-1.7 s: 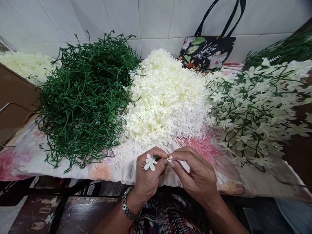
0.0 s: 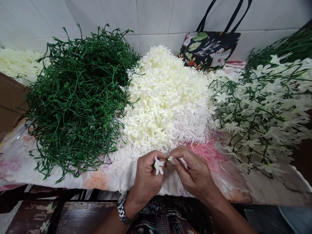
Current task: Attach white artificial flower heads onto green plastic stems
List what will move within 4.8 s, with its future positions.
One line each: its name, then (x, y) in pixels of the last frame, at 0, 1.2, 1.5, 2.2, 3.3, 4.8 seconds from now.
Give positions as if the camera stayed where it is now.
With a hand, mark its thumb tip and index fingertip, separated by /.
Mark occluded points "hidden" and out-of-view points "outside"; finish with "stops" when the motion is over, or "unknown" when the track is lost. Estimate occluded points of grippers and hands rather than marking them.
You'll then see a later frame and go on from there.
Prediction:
green forked stem with white flower: (160, 163) (162, 159) (163, 152) (170, 145) (173, 145) (176, 176)
white flower head: (170, 159) (173, 155) (174, 151) (182, 146) (186, 145) (178, 152)
left hand: (162, 162)/(168, 166) (168, 160)/(171, 161) (172, 153)/(170, 159) (177, 147)/(175, 152) (172, 154)/(179, 146) (175, 153)/(173, 159)
right hand: (172, 158)/(171, 164) (177, 155)/(176, 160) (178, 151)/(178, 156) (185, 145)/(182, 150) (190, 145)/(187, 150) (183, 151)/(183, 158)

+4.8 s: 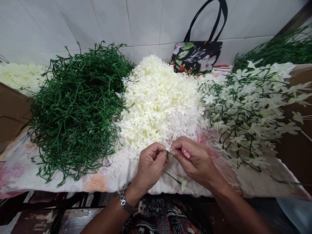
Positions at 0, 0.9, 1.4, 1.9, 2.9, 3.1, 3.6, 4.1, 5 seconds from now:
green forked stem with white flower: (169, 173) (172, 156) hidden hidden hidden hidden hidden hidden hidden
white flower head: (170, 150) (188, 139) hidden hidden hidden hidden hidden hidden hidden
green forked plastic stem: hidden hidden hidden hidden (87, 166) (108, 163) (161, 133) (164, 170) (147, 156)
left hand: (167, 152)/(166, 157) (164, 151)/(163, 143) unknown
right hand: (175, 149)/(174, 156) (194, 138)/(193, 145) unknown

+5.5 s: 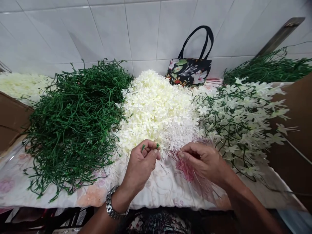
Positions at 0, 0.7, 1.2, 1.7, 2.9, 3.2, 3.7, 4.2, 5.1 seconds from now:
green forked plastic stem: (151, 148) (154, 168) (159, 166) (158, 166) (152, 161) (152, 166) (153, 175) (150, 178) (140, 172)
white flower head: hidden hidden hidden hidden (165, 161) (166, 169) (168, 174) (165, 181) (157, 172)
white plastic stamen: (178, 153) (176, 162) (185, 155) hidden hidden hidden hidden hidden hidden
left hand: (161, 151)/(159, 151) (163, 168)/(163, 170) (166, 167)/(166, 169) (169, 165)/(167, 170) (165, 162)/(162, 162) (162, 168)/(162, 169) (166, 174)/(165, 177) (162, 180)/(163, 179) (153, 172)/(149, 174)
right hand: (181, 153)/(183, 160) (175, 163)/(175, 166) (189, 158)/(186, 161) (203, 134)/(199, 139) (171, 159)/(173, 165) (172, 165)/(173, 171) (170, 173)/(171, 179) (168, 178)/(167, 188) (186, 158)/(185, 161)

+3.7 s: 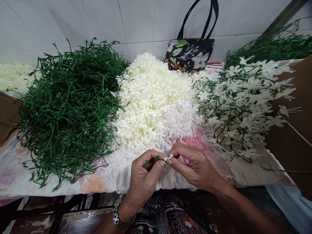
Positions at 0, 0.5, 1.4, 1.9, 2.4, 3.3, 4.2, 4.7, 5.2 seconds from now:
green forked plastic stem: (152, 161) (149, 164) (138, 159) (136, 159) (133, 168) (133, 172) (128, 164) (133, 162) (132, 161)
white flower head: (167, 159) (164, 166) (156, 158) (151, 165) (149, 170) (151, 169) (144, 163) (146, 161) (147, 160)
white plastic stamen: hidden hidden hidden (171, 165) (154, 170) (153, 174) (145, 165) (147, 162) (150, 160)
left hand: (164, 159)/(164, 162) (161, 165)/(162, 164) (152, 158)/(148, 160) (150, 163)/(147, 165) (148, 168)/(148, 169) (147, 170)/(150, 173) (142, 161)/(141, 164) (145, 160)/(145, 162) (145, 160)/(146, 162)
right hand: (168, 158)/(170, 163) (167, 163)/(166, 172) (184, 144)/(184, 147) (173, 163)/(172, 166) (159, 173)/(153, 174) (157, 176)/(151, 175) (146, 169)/(142, 153) (151, 162)/(151, 166) (150, 160)/(149, 163)

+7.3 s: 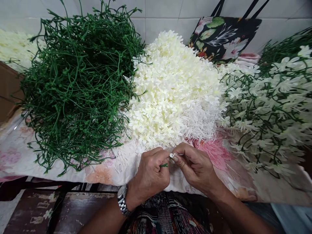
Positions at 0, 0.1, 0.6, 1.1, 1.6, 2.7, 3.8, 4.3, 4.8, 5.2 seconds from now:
green forked plastic stem: (166, 163) (166, 164) (165, 164) (161, 159) (162, 160) (163, 165) (164, 166) (170, 159) (175, 155) (174, 157)
white flower head: (172, 156) (171, 157) (171, 159) (173, 155) (174, 158) (178, 164) (181, 165) (183, 156) (187, 147) (184, 145)
white plastic stamen: hidden hidden hidden (181, 155) (181, 157) hidden (187, 166) (190, 155) hidden hidden
left hand: (163, 161)/(166, 172) (163, 161)/(165, 172) (164, 161)/(168, 173) (166, 154)/(170, 166) (168, 157)/(177, 164) (176, 165)/(180, 167) (171, 161)/(177, 169) (173, 155)/(182, 163) (177, 149)/(185, 159) (173, 150)/(179, 161)
right hand: (176, 155)/(176, 161) (176, 156)/(175, 161) (175, 156)/(176, 162) (177, 156)/(174, 156) (179, 156)/(177, 160) (181, 163)/(182, 167) (187, 164)/(186, 169) (190, 157)/(188, 159) (192, 149)/(193, 155) (188, 148)/(190, 153)

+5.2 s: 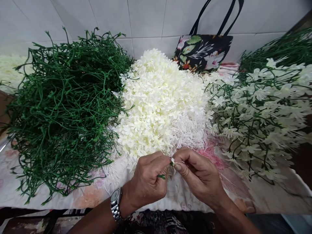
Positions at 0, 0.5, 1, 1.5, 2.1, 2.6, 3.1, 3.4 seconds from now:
green forked plastic stem: (164, 174) (165, 179) (166, 182) (161, 167) (162, 170) (160, 168) (157, 166) (157, 168)
white flower head: (173, 161) (171, 162) (171, 166) (173, 163) (175, 167) (178, 169) (174, 174) (174, 171)
white plastic stamen: hidden hidden hidden (180, 161) (182, 165) (186, 168) (183, 171) (182, 173)
left hand: (163, 166)/(168, 179) (162, 169)/(167, 183) (164, 168)/(166, 183) (164, 163)/(167, 178) (166, 166)/(174, 173) (167, 165)/(173, 173) (170, 169)/(173, 173) (164, 169)/(169, 174)
right hand: (176, 163)/(178, 169) (173, 163)/(175, 169) (171, 164)/(174, 170) (175, 164)/(174, 160) (177, 168)/(176, 166) (181, 168)/(179, 169) (178, 174)/(174, 177) (178, 175)/(174, 165)

